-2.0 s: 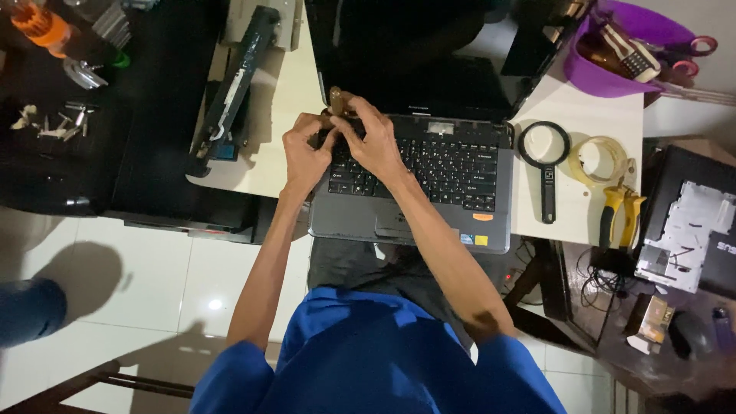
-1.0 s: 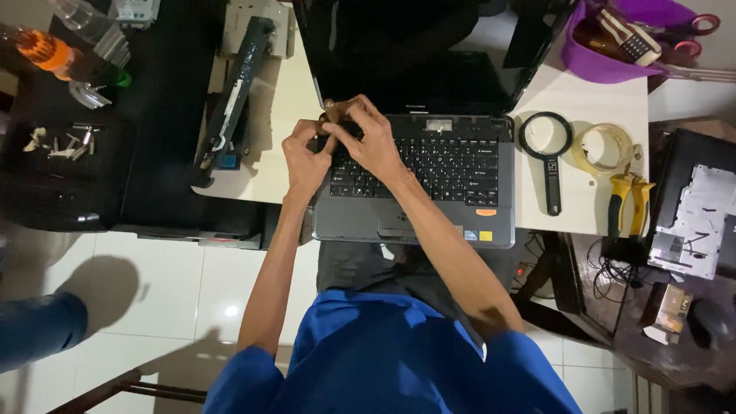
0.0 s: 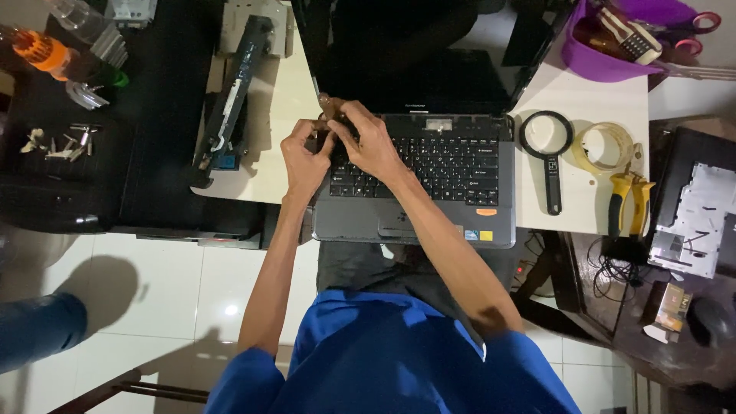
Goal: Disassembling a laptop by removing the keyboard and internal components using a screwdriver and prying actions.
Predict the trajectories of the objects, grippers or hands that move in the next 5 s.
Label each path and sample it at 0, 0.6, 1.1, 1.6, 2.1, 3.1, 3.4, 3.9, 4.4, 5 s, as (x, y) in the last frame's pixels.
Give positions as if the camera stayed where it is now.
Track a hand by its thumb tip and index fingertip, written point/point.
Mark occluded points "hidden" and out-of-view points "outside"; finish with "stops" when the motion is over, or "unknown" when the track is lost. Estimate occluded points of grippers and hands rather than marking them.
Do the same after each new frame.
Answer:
left hand: (329, 131)/(331, 128) (332, 129)/(332, 131) (332, 129)/(331, 132) (332, 130)/(331, 132) (328, 127)/(330, 133) (331, 129)/(332, 130) (327, 131)/(330, 135) (328, 128)/(332, 130) (328, 119)/(312, 81) (341, 111)/(314, 112)
right hand: (330, 124)/(332, 116) (324, 122)/(331, 107) (326, 125)/(331, 111) (325, 123)/(335, 120) (320, 129)/(332, 108) (319, 124)/(328, 105) (321, 130)/(331, 111) (320, 127)/(327, 115) (333, 121)/(332, 105) (347, 120)/(343, 108)

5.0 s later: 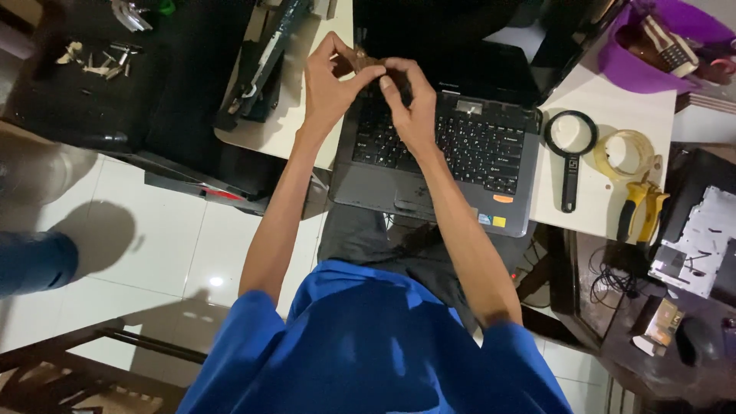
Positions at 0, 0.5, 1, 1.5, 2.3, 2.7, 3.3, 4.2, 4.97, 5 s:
left hand: (383, 66)/(355, 64) (361, 54)/(368, 29) (376, 57)/(364, 41) (363, 57)/(365, 30) (372, 60)/(371, 35) (369, 58)/(366, 36) (380, 61)/(362, 25) (366, 55)/(369, 21) (383, 57)/(376, 41) (383, 56)/(374, 40)
right hand: (386, 77)/(383, 65) (398, 71)/(392, 64) (397, 72)/(389, 68) (392, 76)/(388, 72) (394, 76)/(388, 72) (392, 77)/(387, 71) (391, 75)/(385, 75) (392, 78)/(383, 73) (388, 88)/(379, 74) (387, 92)/(378, 75)

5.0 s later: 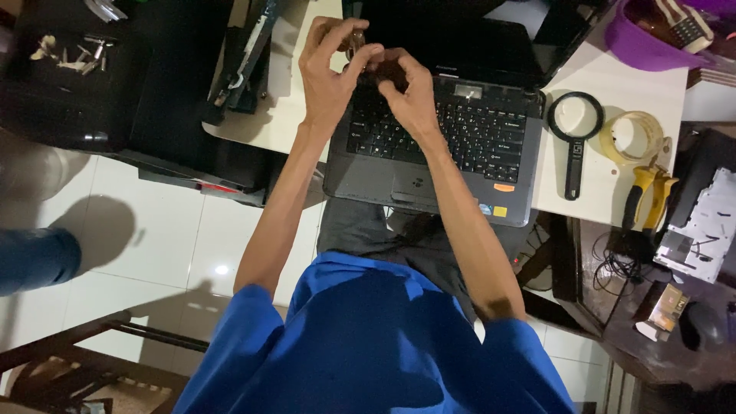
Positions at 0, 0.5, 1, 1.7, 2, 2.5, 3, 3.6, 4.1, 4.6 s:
amber-handled screwdriver: (357, 44) (377, 50) (390, 44) (431, 32) (552, 91) (601, 241) (536, 192) (513, 131) (518, 126) (531, 120)
left hand: (375, 42)/(365, 24) (395, 55)/(386, 20) (339, 73)/(346, 64) (367, 82)/(368, 88) (479, 103)/(481, 97) (562, 121)/(569, 115) (427, 117)/(416, 89) (421, 104)/(410, 97) (421, 102)/(412, 95) (423, 104)/(416, 95)
right hand: (382, 80)/(371, 61) (379, 74)/(372, 63) (376, 62)/(373, 48) (414, 57)/(410, 40) (525, 119)/(514, 101) (581, 251)/(571, 239) (532, 175)/(528, 181) (525, 129)/(517, 106) (518, 116)/(518, 110) (526, 120)/(517, 110)

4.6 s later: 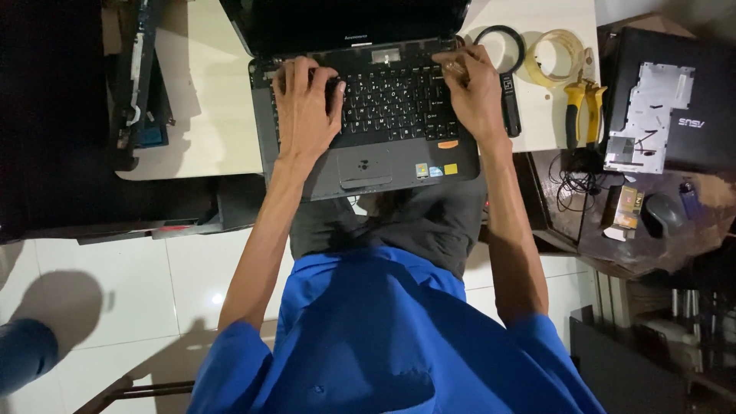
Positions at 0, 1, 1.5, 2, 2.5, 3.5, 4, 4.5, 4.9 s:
amber-handled screwdriver: (453, 69) (469, 65) (476, 71) (473, 70) (490, 59) (495, 95) (493, 102) (498, 96) (496, 89)
left hand: (341, 83)/(331, 75) (343, 78)/(328, 74) (348, 67)/(330, 75) (373, 76)/(343, 74) (378, 79)/(348, 73) (373, 79)/(347, 75) (385, 84)/(347, 73) (376, 81)/(347, 75) (375, 80)/(346, 74)
right hand: (449, 70)/(437, 63) (463, 67)/(460, 65) (459, 70)/(451, 68) (457, 67)/(450, 67) (476, 63)/(473, 59) (499, 116)/(496, 129) (499, 123)/(491, 135) (499, 117)/(497, 134) (504, 124)/(506, 155)

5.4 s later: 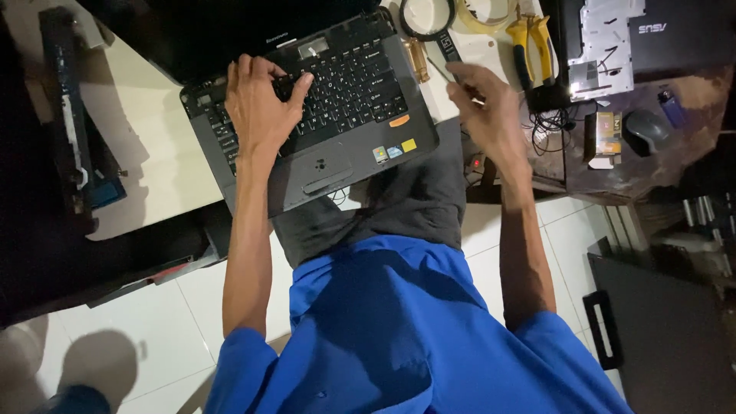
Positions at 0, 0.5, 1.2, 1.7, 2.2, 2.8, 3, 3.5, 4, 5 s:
thin metal prying tool: (446, 75) (426, 66) (442, 51) (429, 36) (436, 46) (413, 48) (415, 50) (420, 61) (437, 74) (314, 163)
left hand: (309, 74)/(278, 77) (308, 76)/(279, 80) (308, 75)/(277, 78) (308, 77)/(277, 78) (307, 77)/(278, 78) (307, 75)/(279, 78) (306, 76)/(279, 80) (306, 75)/(277, 79) (305, 76)/(278, 76) (273, 81)/(277, 71)
right hand: (451, 91)/(449, 67) (428, 71)/(422, 59) (424, 52)/(416, 63) (414, 40)/(421, 49) (420, 45)/(421, 52) (402, 51)/(406, 59) (407, 54)/(407, 60) (406, 63)/(416, 65) (420, 71)/(416, 90) (300, 164)/(289, 160)

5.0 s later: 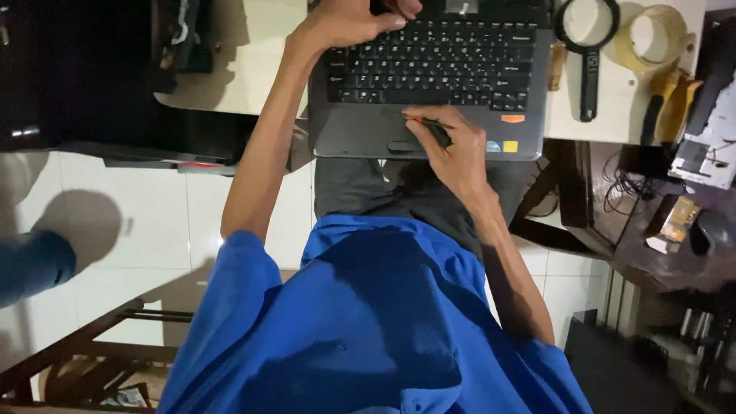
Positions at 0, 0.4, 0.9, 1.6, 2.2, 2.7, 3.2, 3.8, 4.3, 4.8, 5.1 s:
thin metal prying tool: (428, 122) (389, 105) (531, 42) (555, 23) (558, 18) (557, 24) (558, 20) (558, 20) (558, 18) (558, 21) (560, 24)
left hand: (410, 20)/(419, 11) (420, 24)/(425, 7) (428, 34)/(429, 16) (393, 7)/(409, 3) (322, 28)/(333, 10) (320, 30)/(333, 14) (321, 28)/(330, 16) (318, 27)/(334, 11) (329, 22)/(333, 12) (403, 28)/outside (434, 17)/(418, 16)
right hand: (412, 117)/(405, 107) (375, 105)/(368, 98) (544, 43)/(514, 41) (539, 21)/(560, 53) (550, 23)/(554, 52) (548, 20)/(550, 52) (551, 19)/(549, 37) (554, 20)/(548, 38) (550, 16)/(547, 37) (556, 22)/(547, 53) (557, 21)/(549, 53)

